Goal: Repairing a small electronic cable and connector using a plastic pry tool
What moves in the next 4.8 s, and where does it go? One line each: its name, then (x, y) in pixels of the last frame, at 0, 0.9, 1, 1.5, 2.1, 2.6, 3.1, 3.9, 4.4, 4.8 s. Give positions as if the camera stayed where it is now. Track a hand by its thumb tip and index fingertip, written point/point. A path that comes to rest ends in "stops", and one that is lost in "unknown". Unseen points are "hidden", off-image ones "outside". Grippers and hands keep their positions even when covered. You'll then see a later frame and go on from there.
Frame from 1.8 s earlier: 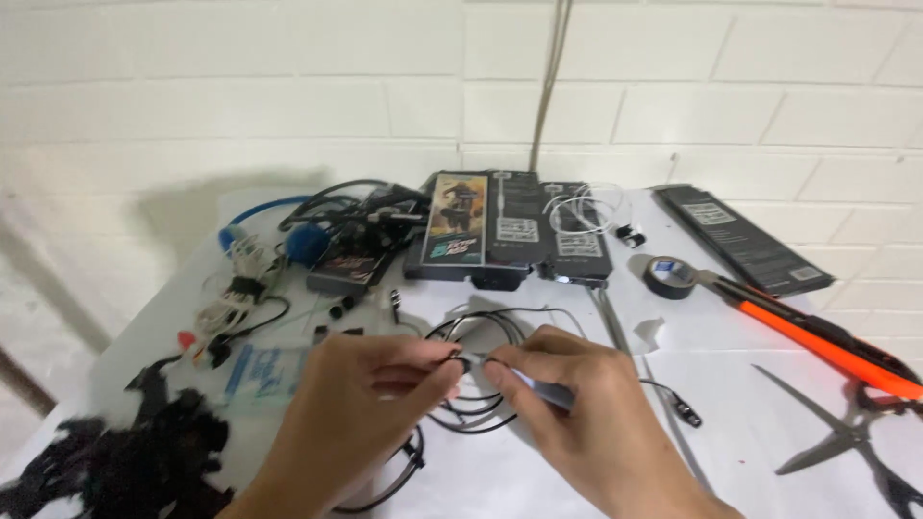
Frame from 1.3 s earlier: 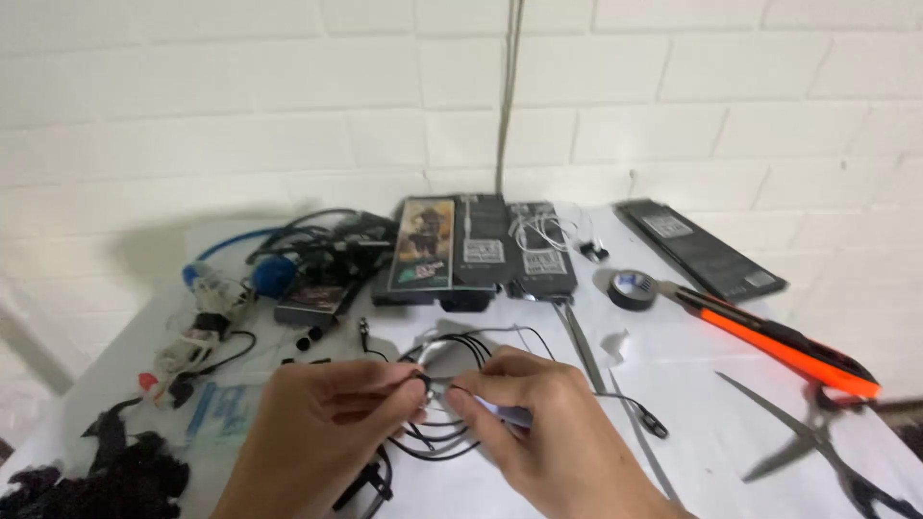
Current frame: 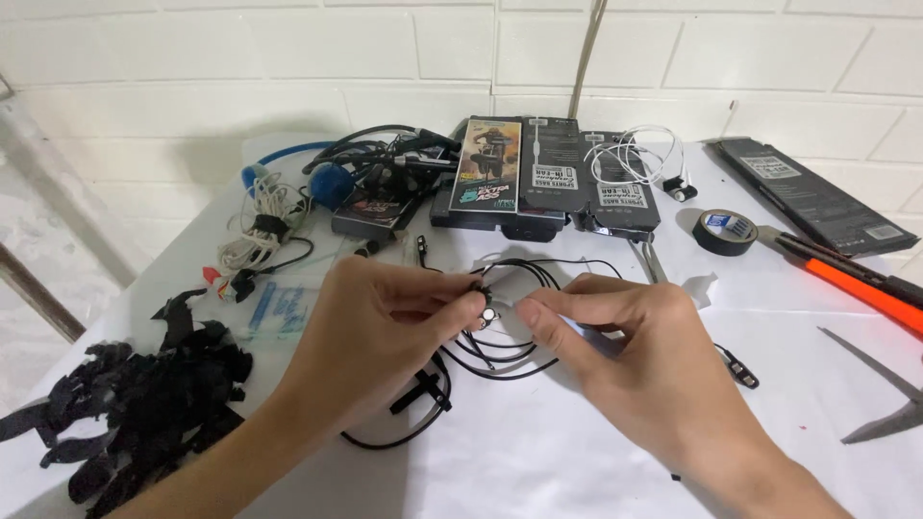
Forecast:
light blue plastic pry tool: (577, 330) (567, 324) (563, 329) (559, 322) (561, 323) (562, 327) (560, 325) (554, 334) (562, 324) (553, 309)
left hand: (483, 304)/(488, 288) (480, 303)/(486, 283) (490, 314)/(493, 293) (455, 297)/(460, 280) (484, 314)/(497, 304) (475, 317)/(481, 271) (478, 302)/(487, 298) (487, 319)/(501, 298) (471, 297)/(484, 278) (481, 299)/(490, 325)
right hand: (525, 314)/(509, 316) (522, 314)/(509, 314) (518, 322)/(507, 326) (516, 336)/(492, 292) (531, 316)/(502, 287) (530, 325)/(503, 292) (530, 323)/(507, 317) (520, 329)/(487, 318) (532, 317)/(501, 312) (550, 329)/(490, 310)

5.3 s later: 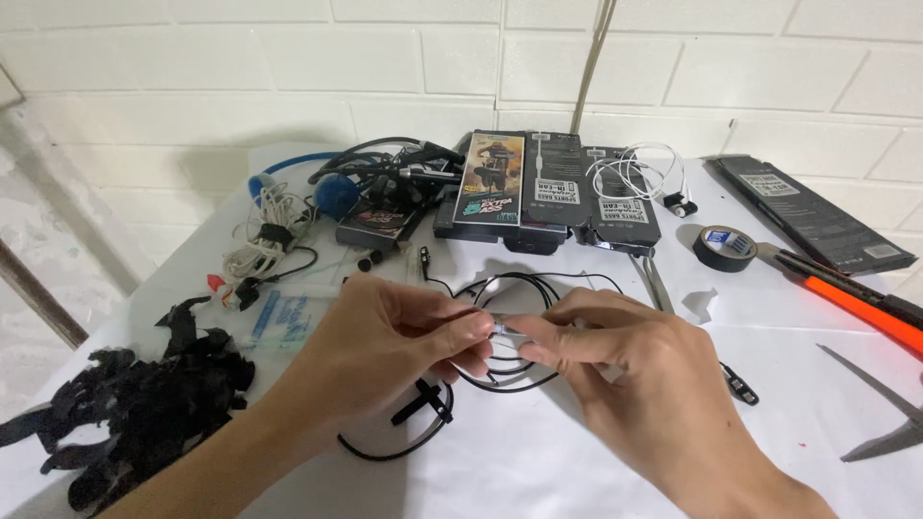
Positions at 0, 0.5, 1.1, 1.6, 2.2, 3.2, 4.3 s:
light blue plastic pry tool: (548, 329) (562, 342) (559, 334) (559, 331) (550, 323) (553, 310) (535, 340)
left hand: (490, 323)/(501, 343) (473, 306)/(483, 281) stops
right hand: (539, 353)/(508, 335) (520, 334)/(500, 342) (520, 329)/(505, 318) (529, 326)/(509, 318) (516, 323)/(498, 301) (528, 304)/(515, 276) (507, 332)/(498, 308)

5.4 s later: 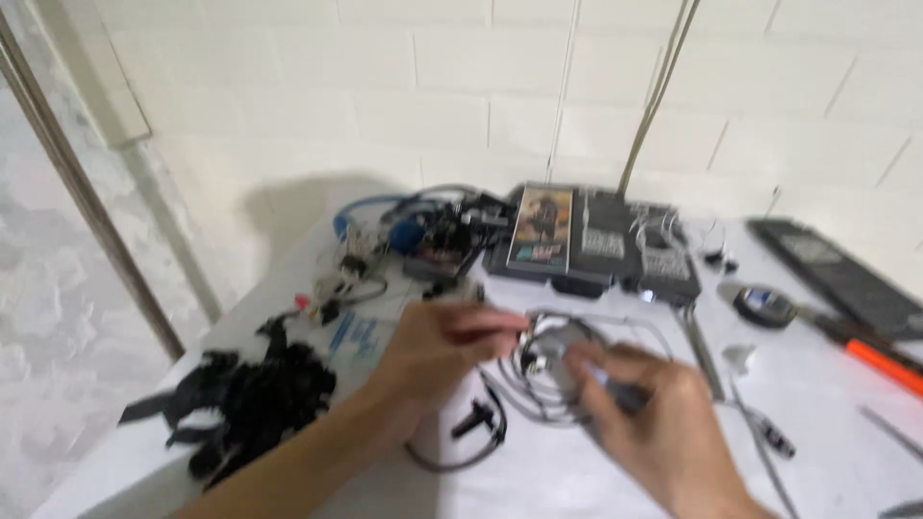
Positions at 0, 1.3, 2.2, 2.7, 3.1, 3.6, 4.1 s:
light blue plastic pry tool: (606, 382) (597, 384) (693, 314) (760, 315) (723, 338) (677, 366) (631, 394)
black earphone cable with connector: (542, 365) (549, 371) (556, 356) (557, 345) (558, 346) (558, 346) (574, 346)
left hand: (513, 344)/(523, 326) (522, 358)/(533, 344) (541, 368)/(543, 345) (529, 319)/(537, 315) (561, 360)/(571, 325) (584, 410)/(601, 387) (579, 414)/(579, 402)
right hand: (569, 381)/(559, 349) (570, 376)/(562, 357) (674, 302)/(678, 293) (703, 346)/(726, 336) (715, 396)/(711, 391) unknown

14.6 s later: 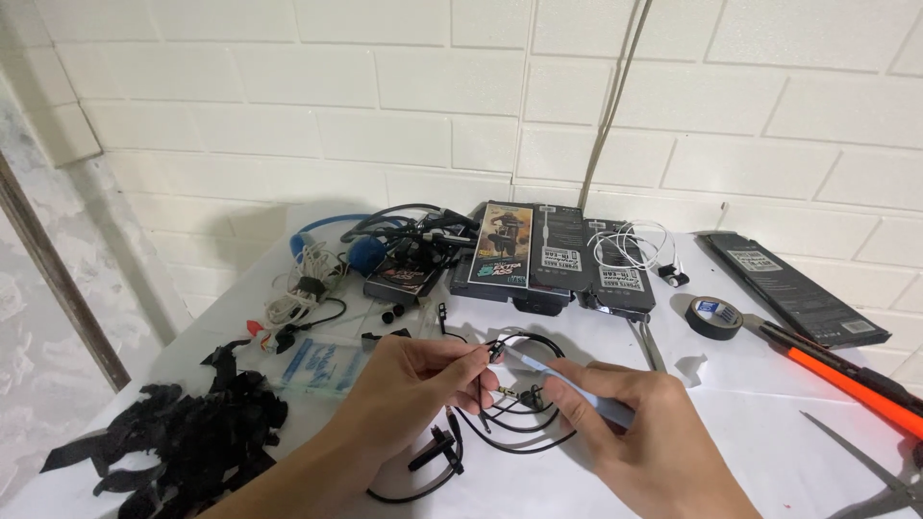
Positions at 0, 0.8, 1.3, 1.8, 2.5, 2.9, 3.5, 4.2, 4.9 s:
light blue plastic pry tool: (574, 386) (574, 389) (557, 390) (560, 398) (566, 389) (563, 393) (557, 401) (564, 392) (572, 389)
right hand: (548, 389)/(527, 389) (546, 394)/(528, 372) (542, 392)/(531, 375) (539, 394)/(516, 379) (544, 385)/(530, 363) (543, 390)/(525, 367) (536, 393)/(530, 375) (545, 391)/(531, 368) (547, 389)/(533, 365)

